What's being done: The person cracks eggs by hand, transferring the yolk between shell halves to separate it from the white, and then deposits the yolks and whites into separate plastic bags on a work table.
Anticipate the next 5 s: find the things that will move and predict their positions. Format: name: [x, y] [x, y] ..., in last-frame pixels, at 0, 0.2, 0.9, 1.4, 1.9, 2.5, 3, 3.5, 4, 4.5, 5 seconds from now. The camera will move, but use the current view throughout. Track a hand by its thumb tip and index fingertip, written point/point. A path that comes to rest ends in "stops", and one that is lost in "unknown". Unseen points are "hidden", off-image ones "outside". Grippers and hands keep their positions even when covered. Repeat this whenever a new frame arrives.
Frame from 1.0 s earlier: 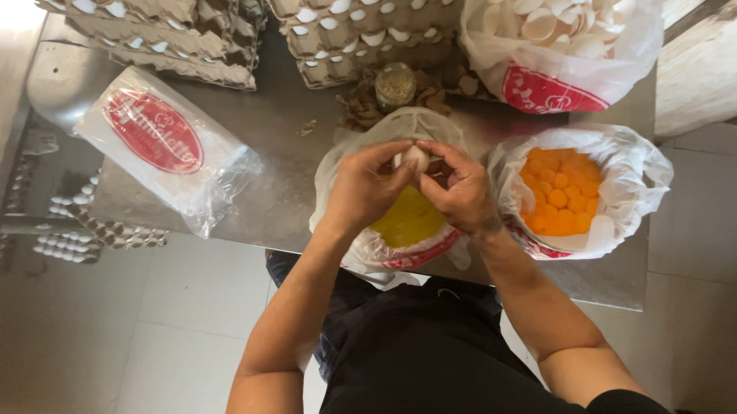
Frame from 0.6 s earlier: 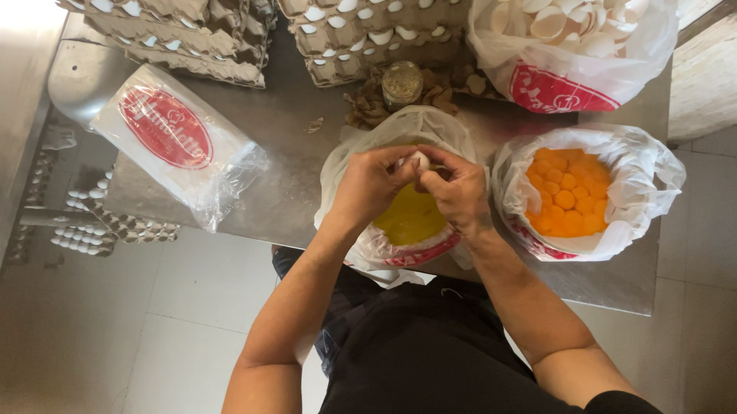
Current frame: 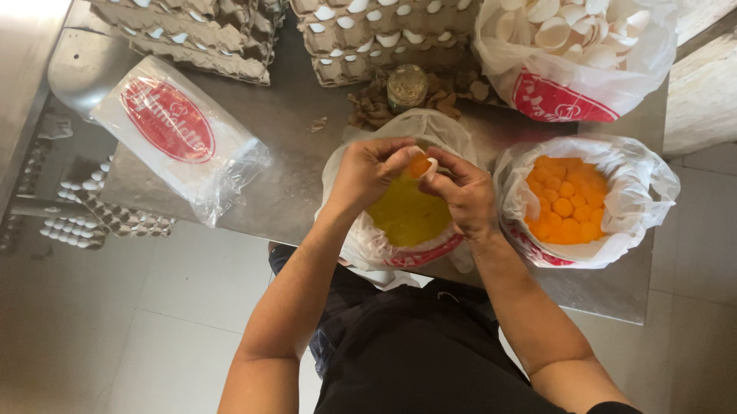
white egg: [419, 164] [419, 166] [420, 157] [418, 157] [426, 137] [416, 136] [510, 161] [537, 160] hidden hidden hidden
white eggshell half: hidden [403, 151] [404, 164] [400, 157] [410, 191] [403, 186] [378, 168] hidden hidden hidden hidden
left hand: [412, 151]/[412, 143] [398, 140]/[402, 136] [406, 171]/[407, 147] [407, 165]/[406, 141] [421, 204]/[384, 145] [412, 199]/[391, 130] [384, 177]/[373, 150] [539, 166]/[533, 136] [341, 191]/[320, 167] [331, 223]/[308, 202] [334, 225]/[314, 205]
right hand: [430, 175]/[427, 152] [430, 177]/[428, 151] [428, 176]/[431, 144] [424, 175]/[431, 145] [431, 158]/[443, 124] [422, 155]/[430, 122] [515, 182]/[528, 150] [542, 177]/[546, 159] outside outside outside

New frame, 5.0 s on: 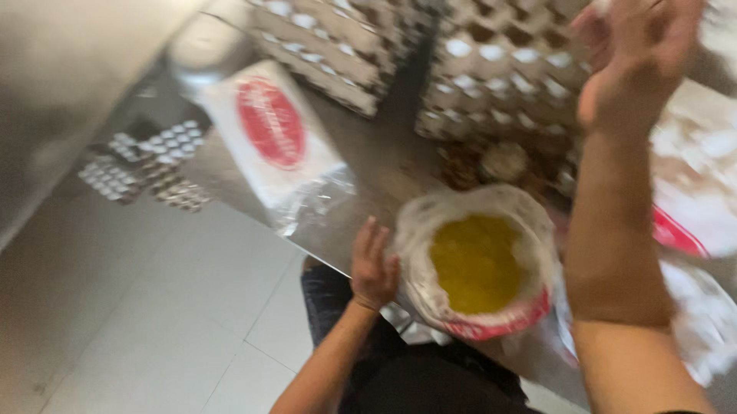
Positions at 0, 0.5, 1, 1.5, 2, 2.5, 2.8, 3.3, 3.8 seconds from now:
white egg: [601, 6] [549, 155] [522, 200] [535, 237] [519, 231] [528, 235] [536, 234] [523, 233] [542, 225]
white eggshell half: hidden hidden hidden hidden [508, 209] [506, 236] [502, 230] [494, 226] [491, 250]
left hand: [395, 254]/[384, 230] [396, 249]/[386, 226] [469, 224]/[460, 195] [539, 248]/[538, 226] [509, 203]/[511, 198] [509, 250]/[508, 222] [496, 234]/[501, 215] [493, 233]/[493, 213] [486, 247]/[486, 238]
right hand: [615, 14]/outside [533, 165]/[554, 149] [553, 201]/[532, 193] [529, 253]/[541, 223] [528, 248]/[532, 224] [531, 254]/[547, 228] [527, 253]/[550, 229] [524, 250]/[543, 227] [542, 243]/[563, 216]

